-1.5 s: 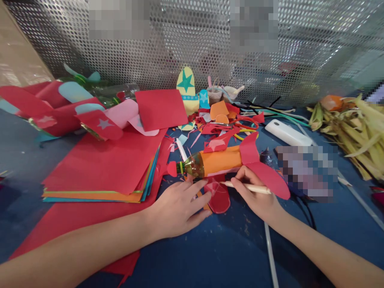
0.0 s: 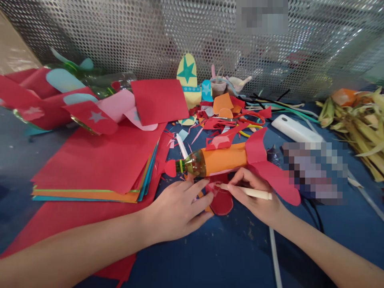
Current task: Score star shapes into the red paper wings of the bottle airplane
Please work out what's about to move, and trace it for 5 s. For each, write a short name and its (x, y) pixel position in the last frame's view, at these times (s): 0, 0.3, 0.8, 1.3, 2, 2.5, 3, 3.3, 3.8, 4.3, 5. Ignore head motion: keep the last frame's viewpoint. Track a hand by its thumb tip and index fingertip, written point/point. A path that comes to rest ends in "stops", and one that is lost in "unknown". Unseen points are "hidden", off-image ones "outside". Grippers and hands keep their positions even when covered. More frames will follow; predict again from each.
right hand: (229, 185)/(235, 189) (229, 184)/(236, 189) (229, 184)/(237, 189) (230, 183)/(237, 189) (234, 182)/(242, 189) (234, 181)/(241, 188) (235, 181)/(241, 190) (235, 180)/(242, 189) (234, 180)/(242, 188) (234, 180)/(241, 189) (229, 183)/(236, 189)

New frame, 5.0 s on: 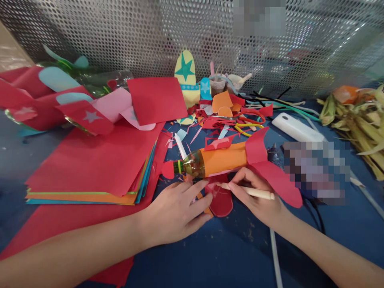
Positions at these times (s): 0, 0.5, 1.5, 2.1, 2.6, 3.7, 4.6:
right hand: (229, 184)/(236, 190) (229, 184)/(236, 190) (231, 182)/(239, 190) (231, 183)/(239, 191) (232, 182)/(241, 190) (233, 181)/(242, 190) (235, 180)/(244, 190)

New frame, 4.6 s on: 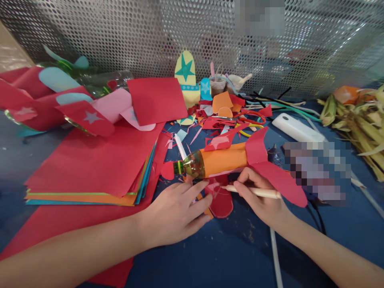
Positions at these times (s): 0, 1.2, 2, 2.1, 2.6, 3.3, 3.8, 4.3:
cream-white marker pen: (252, 191) (248, 199) stops
right hand: (236, 181)/(245, 191) (231, 190)/(235, 193) stops

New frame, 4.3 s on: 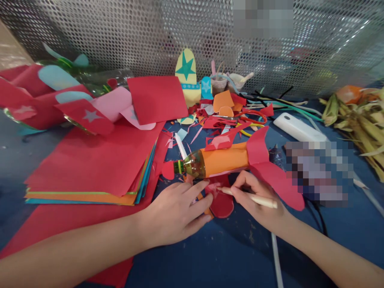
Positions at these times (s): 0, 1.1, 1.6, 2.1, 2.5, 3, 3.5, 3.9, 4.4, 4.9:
left hand: (210, 214)/(211, 199) (210, 214)/(211, 199) (209, 213)/(211, 199) (209, 214)/(211, 200) (209, 213)/(211, 199) (207, 211)/(211, 197) (205, 209)/(211, 195) (205, 210)/(211, 195) (204, 210)/(211, 195) (199, 210)/(211, 195)
right hand: (231, 189)/(238, 195) (233, 184)/(243, 193) (233, 185)/(243, 193) (233, 185)/(243, 192) (234, 184)/(245, 193) (235, 184)/(243, 191) (236, 184)/(244, 190) (234, 184)/(245, 190) (232, 184)/(242, 190) (237, 185)/(250, 191)

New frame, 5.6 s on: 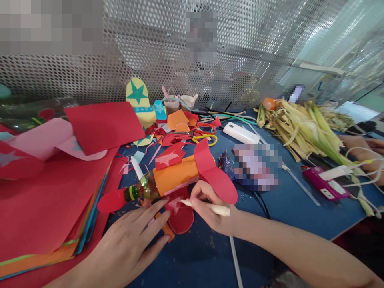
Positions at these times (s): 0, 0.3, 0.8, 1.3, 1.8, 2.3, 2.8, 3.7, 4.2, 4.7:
cream-white marker pen: (205, 206) (201, 218) (202, 218) (205, 214) stops
right hand: (192, 203)/(196, 206) (188, 218)/(187, 219) (188, 217)/(189, 219) (189, 212)/(192, 214) (189, 208)/(193, 209) (189, 208)/(193, 209) (189, 208)/(193, 210) stops

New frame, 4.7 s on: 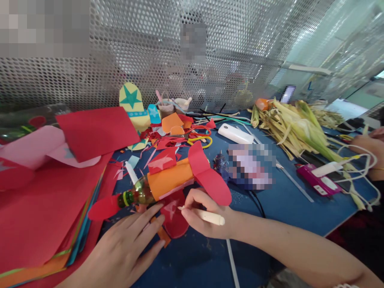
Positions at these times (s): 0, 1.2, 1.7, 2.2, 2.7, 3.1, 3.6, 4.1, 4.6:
cream-white marker pen: (202, 214) (203, 246) (203, 235) (203, 235) (203, 204) (201, 201) (201, 201) (201, 202) (195, 231)
right hand: (184, 212)/(190, 215) (185, 247)/(191, 239) (188, 233)/(191, 234) (188, 232)/(190, 233) (186, 205)/(194, 208) (185, 201)/(192, 205) (185, 202)/(193, 206) (185, 202)/(193, 205) (182, 238)/(180, 230)

